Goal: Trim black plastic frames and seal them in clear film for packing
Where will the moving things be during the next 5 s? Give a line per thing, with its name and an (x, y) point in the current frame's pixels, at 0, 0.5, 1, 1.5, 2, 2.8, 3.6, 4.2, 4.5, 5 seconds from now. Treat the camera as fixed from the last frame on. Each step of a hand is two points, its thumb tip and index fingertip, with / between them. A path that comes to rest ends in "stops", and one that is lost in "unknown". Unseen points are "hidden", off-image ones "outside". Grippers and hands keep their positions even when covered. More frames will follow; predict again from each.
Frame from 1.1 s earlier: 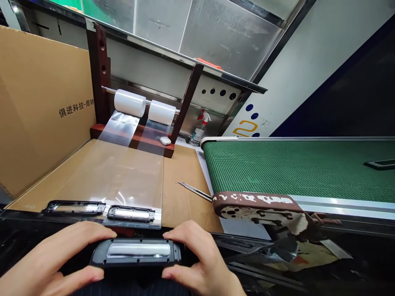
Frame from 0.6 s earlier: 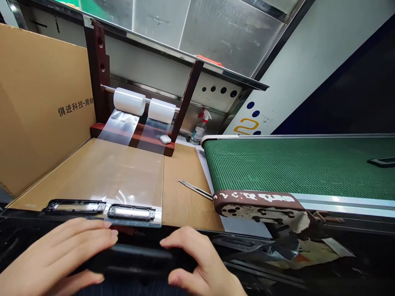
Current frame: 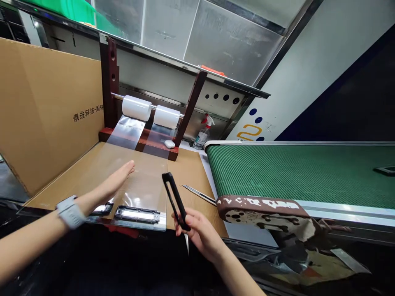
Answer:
black plastic frame: (176, 201) (154, 198) (144, 199) stops
slim utility knife: (201, 195) (201, 195) (201, 195) (201, 195) (201, 195) (195, 192) (175, 200) (157, 207) (171, 210) (190, 202)
left hand: (132, 160)/(136, 161) (140, 177)/(141, 187) (140, 184)/(137, 189) (141, 185)/(140, 188) (127, 172)/(130, 166) (120, 207)/(130, 190) (121, 215)/(131, 194) (120, 216)/(131, 193) (120, 216)/(130, 193) (115, 213)/(125, 190)
right hand: (183, 221)/(171, 224) (165, 211)/(165, 199) (155, 208)/(154, 197) (154, 208)/(155, 195) (155, 225)/(155, 212) (197, 195)/(194, 193) (142, 206)/(136, 202) (163, 208)/(154, 205) (177, 212)/(171, 209) (174, 214)/(171, 201)

